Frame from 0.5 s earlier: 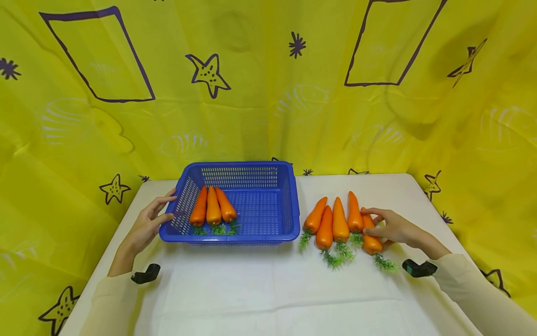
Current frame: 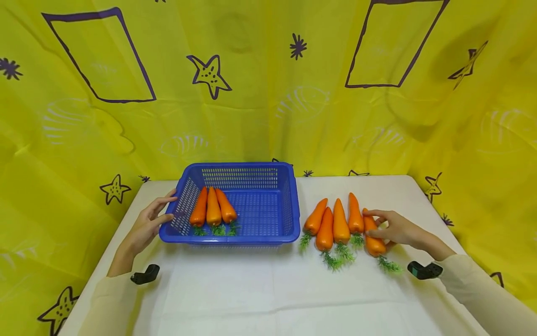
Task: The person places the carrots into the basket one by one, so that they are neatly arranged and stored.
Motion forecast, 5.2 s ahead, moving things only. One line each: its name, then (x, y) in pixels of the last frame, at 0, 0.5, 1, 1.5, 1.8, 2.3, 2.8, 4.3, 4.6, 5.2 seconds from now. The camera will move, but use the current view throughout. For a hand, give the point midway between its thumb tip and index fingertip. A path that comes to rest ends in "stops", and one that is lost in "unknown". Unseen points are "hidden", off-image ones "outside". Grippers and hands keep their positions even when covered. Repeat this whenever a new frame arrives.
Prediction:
orange toy carrot: (373, 237) (379, 227) (384, 209) (388, 197) (385, 195) (371, 191) (336, 183) (245, 192) (240, 198) (239, 205)
right hand: (370, 224) (376, 215) (382, 199) (387, 188) (384, 186) (369, 181) (332, 174) (240, 185) (235, 191) (233, 198)

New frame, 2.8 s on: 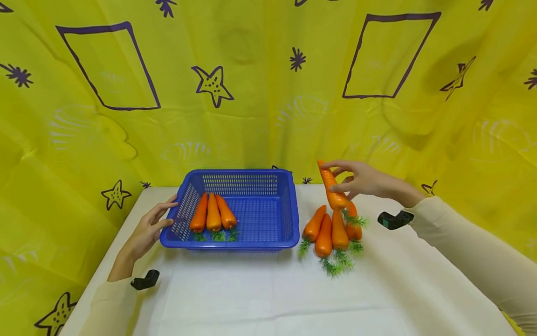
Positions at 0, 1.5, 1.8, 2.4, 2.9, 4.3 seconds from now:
orange toy carrot: (334, 189) (245, 198) (240, 204) (239, 211) stops
right hand: (331, 180) (240, 191) (235, 196) (234, 204) (232, 205) (237, 202)

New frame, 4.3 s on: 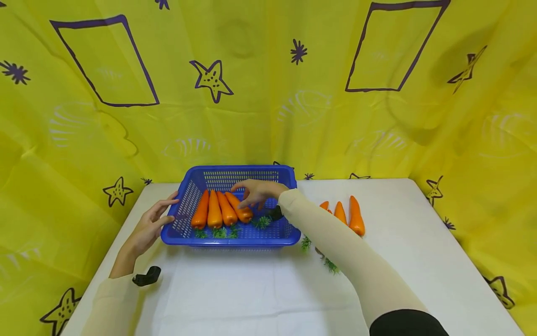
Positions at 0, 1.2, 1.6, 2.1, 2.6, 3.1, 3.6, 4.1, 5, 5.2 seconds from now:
orange toy carrot: (356, 217) (356, 217) (356, 217) (356, 217) (355, 218) (355, 218) (355, 218) (354, 219) (362, 211) (364, 205)
right hand: (238, 199) (310, 178) (339, 185) (353, 197) (357, 210) (355, 212) (354, 212) (352, 213) (358, 205) (361, 199)

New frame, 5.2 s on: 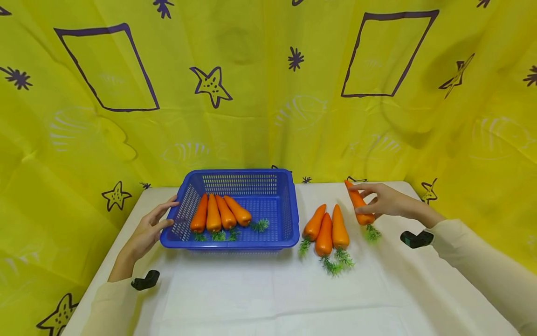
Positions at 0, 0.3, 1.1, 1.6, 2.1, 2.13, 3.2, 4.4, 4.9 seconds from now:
orange toy carrot: (360, 205) (362, 196) (357, 191) (337, 181) (302, 178) (300, 178) (255, 197) (252, 209) (252, 209)
right hand: (358, 201) (361, 192) (356, 187) (336, 178) (298, 175) (296, 175) (250, 194) (245, 207) (245, 208)

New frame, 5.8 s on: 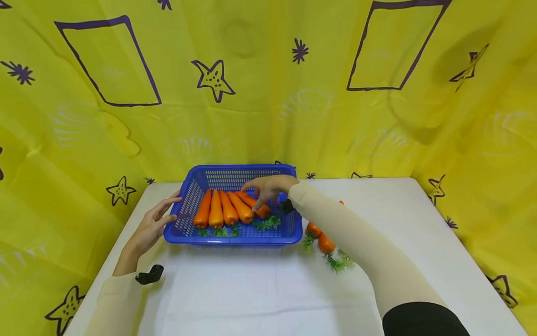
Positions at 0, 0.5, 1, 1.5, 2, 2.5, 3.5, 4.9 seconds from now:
orange toy carrot: (340, 222) (340, 222) (340, 222) (340, 222) (340, 222) (342, 226) (342, 225) (350, 219)
right hand: (250, 201) (260, 188) (292, 181) (331, 191) (347, 202) (346, 214) (340, 219) (347, 212)

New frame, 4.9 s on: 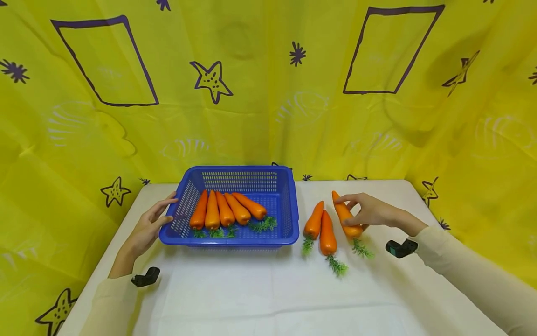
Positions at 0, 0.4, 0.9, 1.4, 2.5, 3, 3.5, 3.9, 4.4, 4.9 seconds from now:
orange toy carrot: (348, 217) (350, 200) (333, 186) (291, 179) (213, 193) (204, 203) stops
right hand: (343, 213) (348, 195) (330, 182) (286, 173) (209, 189) (200, 197) (200, 199) (199, 201) (200, 199) (208, 190)

